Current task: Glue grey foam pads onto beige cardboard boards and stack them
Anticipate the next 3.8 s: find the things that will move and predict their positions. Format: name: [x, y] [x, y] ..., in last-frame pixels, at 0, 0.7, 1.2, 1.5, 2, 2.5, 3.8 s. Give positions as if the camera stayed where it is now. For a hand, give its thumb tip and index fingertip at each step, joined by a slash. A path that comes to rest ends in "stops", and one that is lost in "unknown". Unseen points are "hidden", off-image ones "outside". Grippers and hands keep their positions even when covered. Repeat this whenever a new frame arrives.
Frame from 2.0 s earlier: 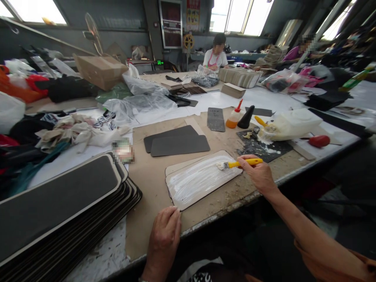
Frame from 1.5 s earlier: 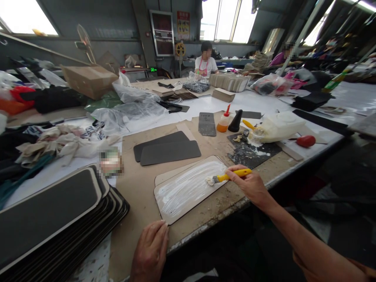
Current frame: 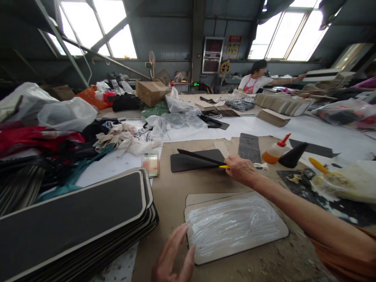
yellow-handled glue brush: [238, 166] outside [291, 215] [276, 209] [272, 206] [273, 205] [308, 246]
grey foam pad: [203, 157] [231, 234] [238, 233] [234, 225] [231, 227] [227, 228] [227, 236]
beige cardboard board: [235, 226] [235, 226] [235, 226] [235, 226] [235, 226] [232, 231] [232, 241]
left hand: [189, 249]/[186, 231] [236, 243]/[224, 224] [196, 239]/[192, 249] [192, 230]/[190, 244] [195, 236]/[191, 247] [196, 236]/[189, 246] [195, 237]/[183, 243]
right hand: [228, 168]/[227, 167] [303, 242]/[310, 267] [277, 215]/[287, 225] [268, 209]/[273, 215] [265, 208]/[267, 210] [264, 209]/[269, 212] [266, 222]/[283, 232]

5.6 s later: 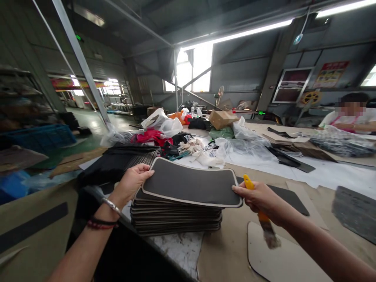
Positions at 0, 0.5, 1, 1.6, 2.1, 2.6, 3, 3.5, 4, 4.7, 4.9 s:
yellow-handled glue brush: [261, 213] [256, 217] outside hidden hidden outside hidden [300, 271] [308, 269] outside outside
grey foam pad: [192, 184] [181, 189] [205, 193] stops
beige cardboard board: [192, 186] [181, 191] [205, 195] stops
right hand: [230, 186]/[242, 193] [230, 191]/[238, 202] [334, 239]/[339, 265] unknown

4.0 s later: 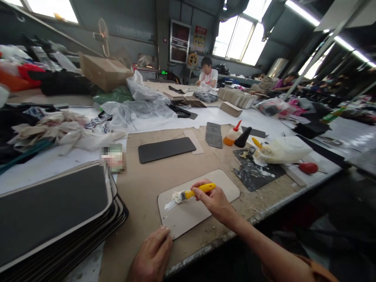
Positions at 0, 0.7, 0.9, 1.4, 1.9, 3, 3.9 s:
yellow-handled glue brush: [193, 192] [198, 214] [180, 235] [250, 192] [245, 190] [229, 212] [230, 205]
right hand: [198, 186]/[197, 187] [196, 213]/[190, 210] [177, 237]/[172, 231] [247, 191]/[244, 190] [242, 192]/[240, 190] [225, 214]/[221, 211] [228, 206]/[225, 203]

